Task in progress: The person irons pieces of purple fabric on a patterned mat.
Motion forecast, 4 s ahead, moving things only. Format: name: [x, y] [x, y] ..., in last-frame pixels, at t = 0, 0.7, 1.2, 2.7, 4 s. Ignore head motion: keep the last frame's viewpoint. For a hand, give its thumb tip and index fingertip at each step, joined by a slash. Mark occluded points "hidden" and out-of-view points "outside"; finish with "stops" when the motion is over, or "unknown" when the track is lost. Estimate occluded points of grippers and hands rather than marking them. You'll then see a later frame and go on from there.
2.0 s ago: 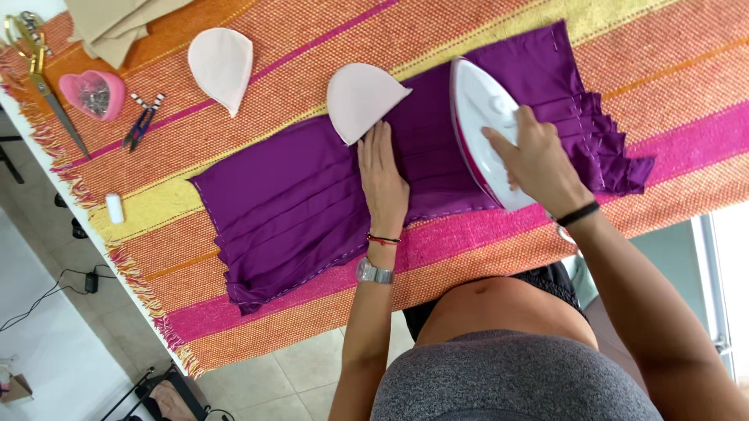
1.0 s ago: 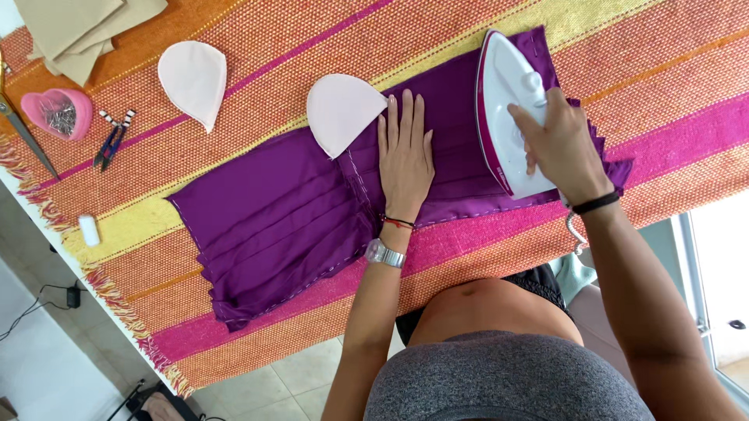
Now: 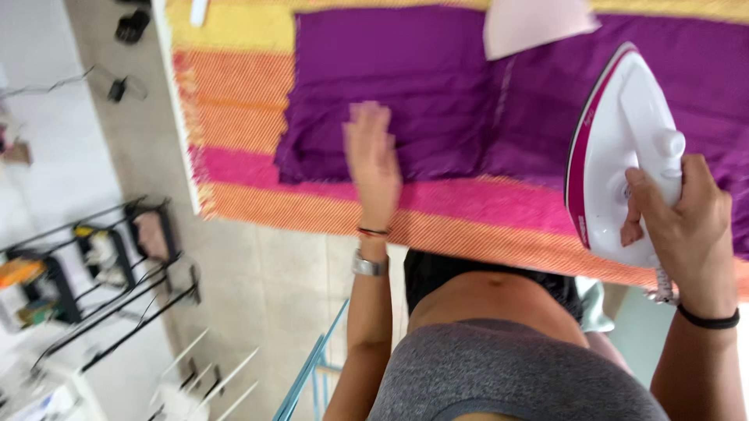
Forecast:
white and magenta iron: [624, 158] [460, 225] [461, 231] [510, 232] [474, 212]
pleated purple fabric: [497, 105] [486, 113] [489, 120] [495, 109] [495, 105]
left hand: [386, 141]/[384, 113] [286, 149]/[278, 154] [282, 150]/[273, 146] [288, 137]/[281, 113] [272, 138]/[273, 132]
right hand: [633, 177]/[656, 192] [453, 241]/[477, 252] [461, 252]/[468, 251] [505, 249]/[527, 272] [469, 253]/[489, 239]

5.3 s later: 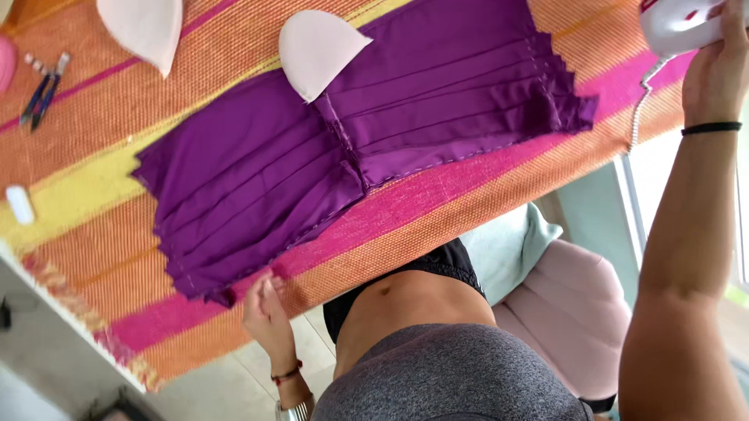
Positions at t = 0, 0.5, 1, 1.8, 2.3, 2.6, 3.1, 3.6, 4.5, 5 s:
pleated purple fabric: [345, 140] [349, 124] [350, 128] [362, 134] [353, 125] [348, 122] [336, 126] [328, 129] [353, 138] [353, 138]
left hand: [266, 285]/[270, 275] [241, 292]/[246, 278] [206, 289]/[232, 283] [208, 294]/[205, 289] [210, 285]/[214, 279] [208, 275]/[215, 269] [213, 287]/[212, 275] [184, 296]/[172, 289] [218, 170]/[179, 148] [268, 196]/[233, 167]

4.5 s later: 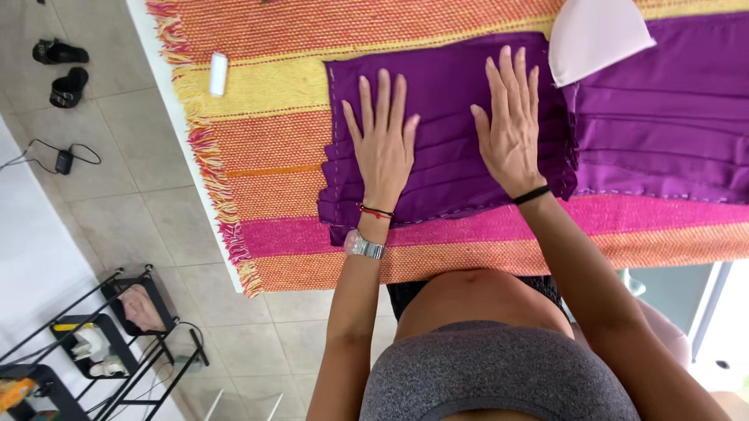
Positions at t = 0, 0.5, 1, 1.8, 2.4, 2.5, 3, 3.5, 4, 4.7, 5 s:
white and magenta iron: hidden hidden hidden hidden outside outside outside [728, 251] [468, 171] [426, 177] [402, 189]
left hand: [421, 116]/[401, 78] [446, 159]/[435, 118] [309, 169]/[297, 156] [429, 162]/[424, 128] [454, 155]/[445, 117] [524, 154]/[519, 107] [546, 146]/[544, 102] [329, 168]/[298, 162] [342, 164]/[326, 171] [334, 161]/[323, 167] [330, 162]/[321, 168]
right hand: [479, 101]/[489, 62] [477, 129]/[495, 82] [481, 126]/[498, 84] [459, 137]/[474, 91] outside outside unknown

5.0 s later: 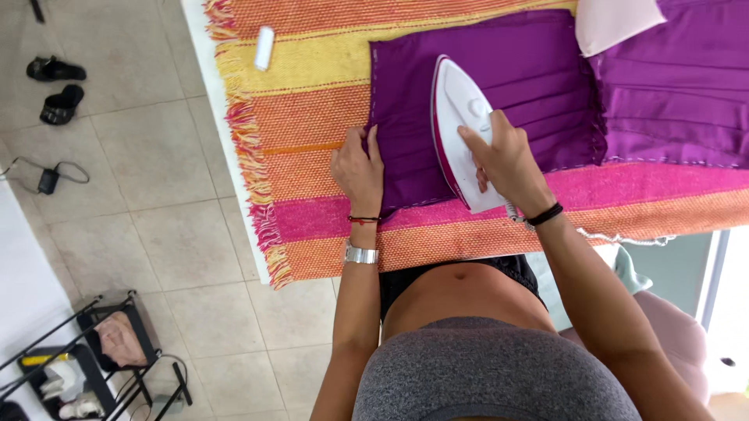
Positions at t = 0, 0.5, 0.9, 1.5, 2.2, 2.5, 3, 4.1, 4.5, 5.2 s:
white and magenta iron: [467, 136] [458, 123] [507, 127] [475, 156] [454, 150] [457, 146] [460, 137] [431, 115] [423, 102] [437, 74]
left hand: [377, 129]/[367, 136] [375, 130]/[367, 138] [380, 139]/[363, 148] [375, 140]/[363, 150] [371, 139]/[360, 149] [370, 140]/[360, 147] [369, 139]/[359, 146] [354, 139]/[347, 129] [378, 140]/[365, 114] [386, 128]/[372, 97]
right hand: [450, 135]/[477, 146] [458, 111]/[473, 117] [506, 170]/[507, 132] [471, 186]/[471, 166] [442, 171]/[454, 149] [443, 164]/[458, 140] [444, 151]/[458, 123] [402, 124]/[420, 94] [402, 104]/[425, 73] [414, 64]/[442, 39]

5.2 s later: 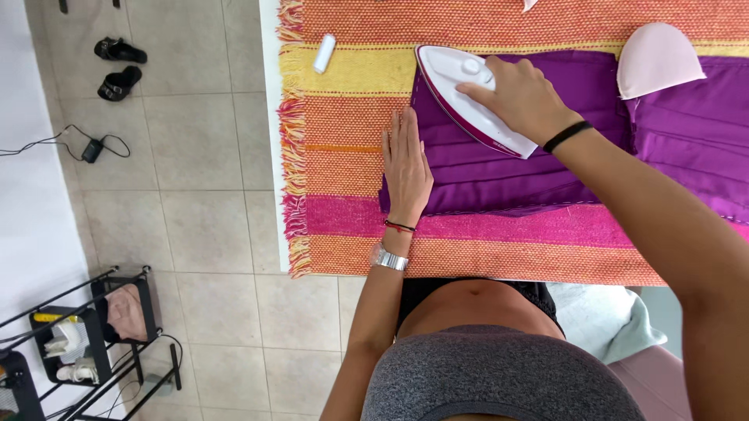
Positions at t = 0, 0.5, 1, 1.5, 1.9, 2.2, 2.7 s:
white and magenta iron: [475, 99] [484, 96] [515, 82] [556, 76] [549, 143] [586, 128] [565, 124]
left hand: [420, 142]/[412, 111] [423, 114]/[421, 80] [443, 98]/[435, 64] [439, 96]/[433, 64] [477, 122]/[472, 88] [475, 121]/[471, 86] [436, 113]/[427, 81]
right hand: [456, 87]/[485, 69] [471, 81]/[502, 67] [503, 65]/[531, 52] [547, 77]/[575, 62] [542, 136]/[557, 143] [590, 105]/[600, 124] [558, 118]/[575, 126]

